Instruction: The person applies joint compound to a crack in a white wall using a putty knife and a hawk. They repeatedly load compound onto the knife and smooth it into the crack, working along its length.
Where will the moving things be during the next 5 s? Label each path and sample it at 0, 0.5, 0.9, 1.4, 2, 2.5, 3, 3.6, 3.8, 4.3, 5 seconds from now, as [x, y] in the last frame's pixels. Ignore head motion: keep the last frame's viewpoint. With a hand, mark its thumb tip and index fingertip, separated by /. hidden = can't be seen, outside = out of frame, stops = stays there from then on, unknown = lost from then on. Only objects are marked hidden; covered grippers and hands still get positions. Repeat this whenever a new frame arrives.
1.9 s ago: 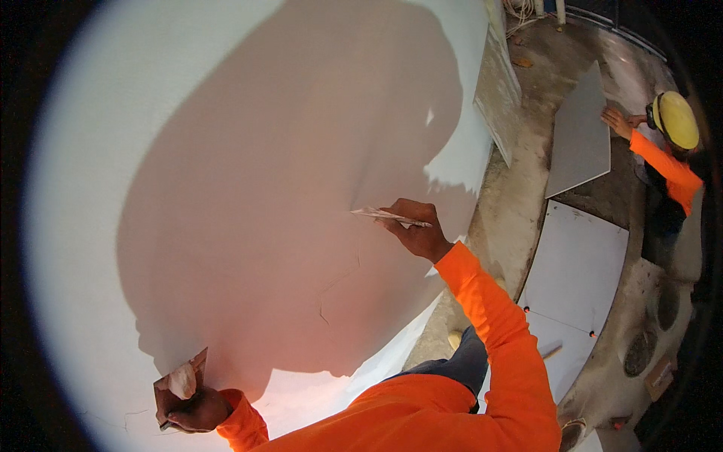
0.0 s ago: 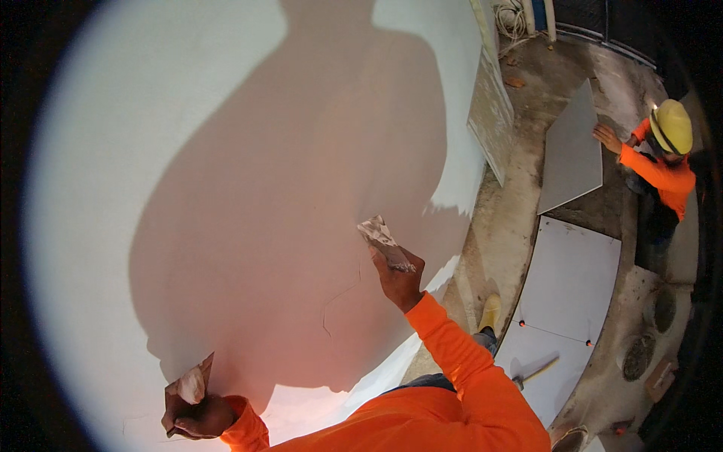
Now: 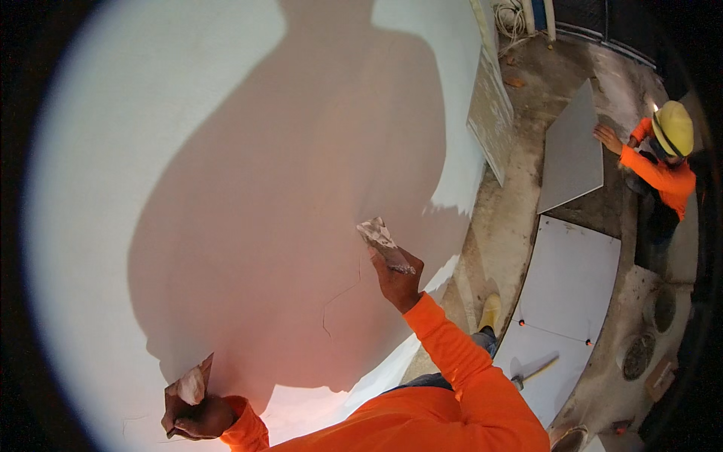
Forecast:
metal putty knife smeared with compound: [385, 244] [380, 253] [380, 258] [380, 265] [405, 244] [399, 240] [415, 237] [405, 233] [405, 241] [418, 235] [421, 240]
left hand: [179, 413]/[176, 397] [176, 419]/[179, 399] [177, 416]/[179, 390] [178, 410]/[171, 391] [173, 402]/[164, 387] [170, 402]/[159, 389] [170, 407]/[159, 381] [174, 408]/[169, 379] [170, 407]/[170, 374] [171, 405]/[166, 381] [170, 411]/[173, 377]
right hand: [373, 251]/[375, 247] [375, 253]/[374, 240] [377, 260]/[376, 246] [373, 266]/[374, 264] [394, 248]/[398, 239] [385, 244]/[392, 235] [397, 242]/[404, 232] [391, 242]/[394, 232] [391, 246]/[394, 238] [408, 236]/[413, 221] [409, 242]/[410, 238]

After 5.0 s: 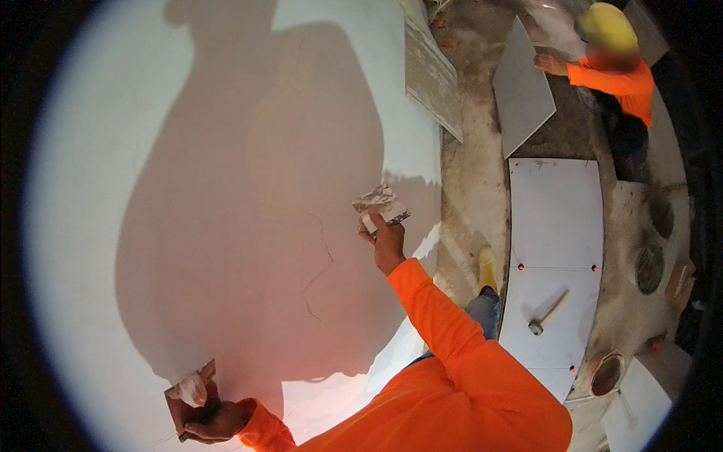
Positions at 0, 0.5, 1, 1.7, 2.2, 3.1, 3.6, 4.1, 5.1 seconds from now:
metal putty knife smeared with compound: [381, 209] [378, 226] [377, 227] [373, 228] [369, 227] [361, 230] [355, 231] [351, 226] [306, 287]
right hand: [369, 214]/[370, 211] [368, 223]/[363, 225] [367, 220]/[363, 223] [357, 222]/[355, 225] [351, 222]/[349, 224] [338, 228]/[338, 232] [332, 236]/[334, 237] [335, 243]/[339, 244] [323, 296]/[320, 275]

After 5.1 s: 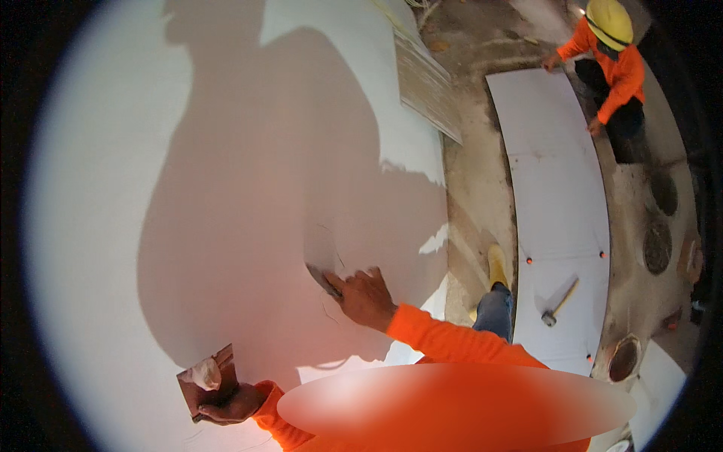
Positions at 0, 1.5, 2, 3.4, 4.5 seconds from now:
metal putty knife smeared with compound: [323, 280] [375, 202] [391, 218] [445, 233] [410, 255]
metal hawk plate with lump of compound: hidden [340, 346] [339, 350] [316, 353] [282, 327]
right hand: [338, 288]/[334, 269] [376, 202]/[377, 194] [389, 216]/[389, 217] [445, 233]/[450, 231] [404, 252]/[404, 255]

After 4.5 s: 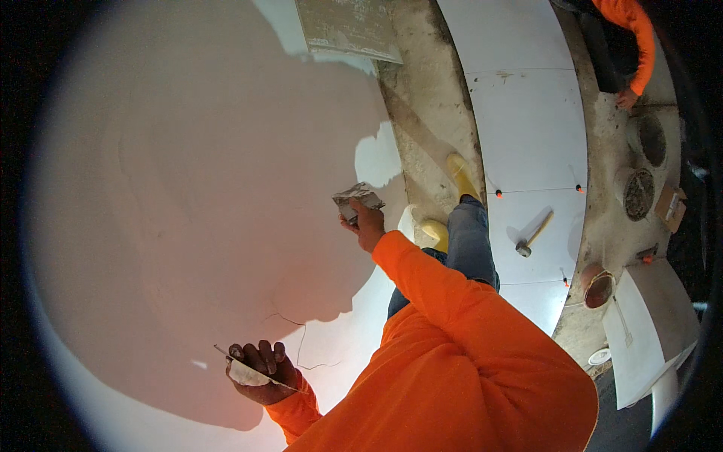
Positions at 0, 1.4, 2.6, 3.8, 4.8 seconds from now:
metal putty knife smeared with compound: [358, 202] [353, 197] [347, 201] [336, 211] [344, 214]
metal hawk plate with lump of compound: [254, 372] [243, 359] [233, 356] [232, 363] [229, 369]
left hand: [226, 358]/[237, 355] [215, 340]/[227, 349] [209, 336]/[219, 339] [200, 345]/[212, 342] [195, 354]/[207, 351]
right hand: [351, 201]/[351, 202] [344, 198]/[344, 199] [335, 203]/[334, 203] [322, 211]/[320, 211] [331, 210]/[331, 211]

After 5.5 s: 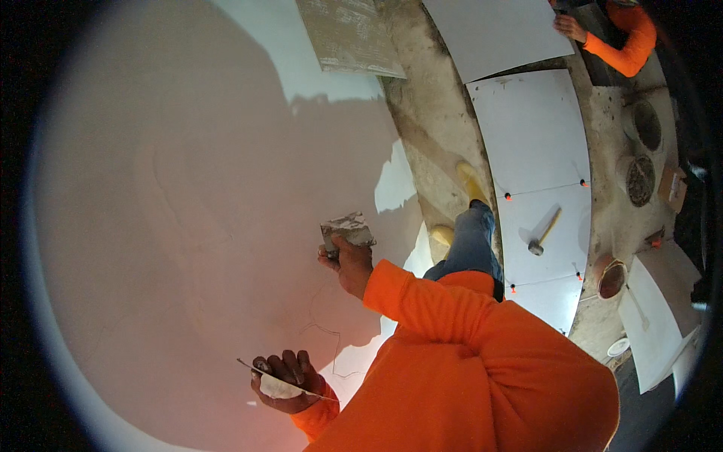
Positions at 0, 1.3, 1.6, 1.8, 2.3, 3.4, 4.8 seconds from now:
metal putty knife smeared with compound: [347, 235] [320, 265] [363, 221] [320, 273] [376, 203] [70, 270] hidden
metal hawk plate with lump of compound: [284, 383] [294, 395] [300, 399] [306, 395] [314, 394] [323, 356] [250, 369]
left hand: [254, 374]/[266, 375] [257, 387]/[268, 383] [267, 394]/[277, 389] [271, 392]/[279, 383] [280, 393]/[291, 384] [293, 367]/[293, 344] [269, 405]/[250, 391]
right hand: [336, 233]/[334, 234] [341, 271]/[331, 244] [362, 237]/[361, 212] [339, 274]/[320, 253] [362, 207]/[370, 208] [84, 292]/[73, 263] unknown

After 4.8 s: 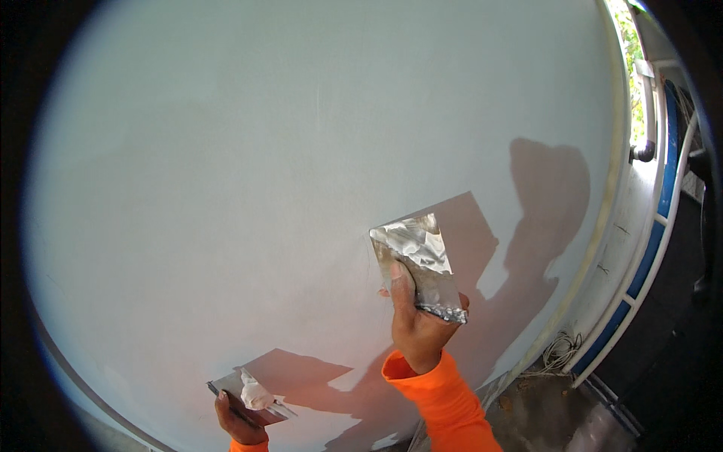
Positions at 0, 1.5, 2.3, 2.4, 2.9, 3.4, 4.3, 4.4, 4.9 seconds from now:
metal putty knife smeared with compound: [418, 266] [443, 277] [453, 263] [451, 273] [447, 274] [429, 287] [469, 300] [453, 292] [448, 274]
metal hawk plate with lump of compound: [252, 398] [249, 406] [247, 409] [245, 410] [244, 409] [245, 407] [244, 408] [245, 408] [249, 412]
left hand: [216, 394]/[227, 382] [216, 411]/[223, 393] [212, 413]/[220, 397] [211, 414]/[218, 398] [210, 410]/[218, 397] [208, 402]/[220, 390] [207, 400]/[219, 387] [207, 402]/[218, 388] [212, 414]/[220, 398]
right hand: [399, 270]/[405, 255] [433, 285]/[433, 265] [439, 266]/[439, 251] [437, 272]/[437, 257] [426, 284]/[427, 275] [414, 282]/[434, 256] [449, 298]/[458, 281] [441, 293]/[448, 276] [440, 276]/[422, 260]

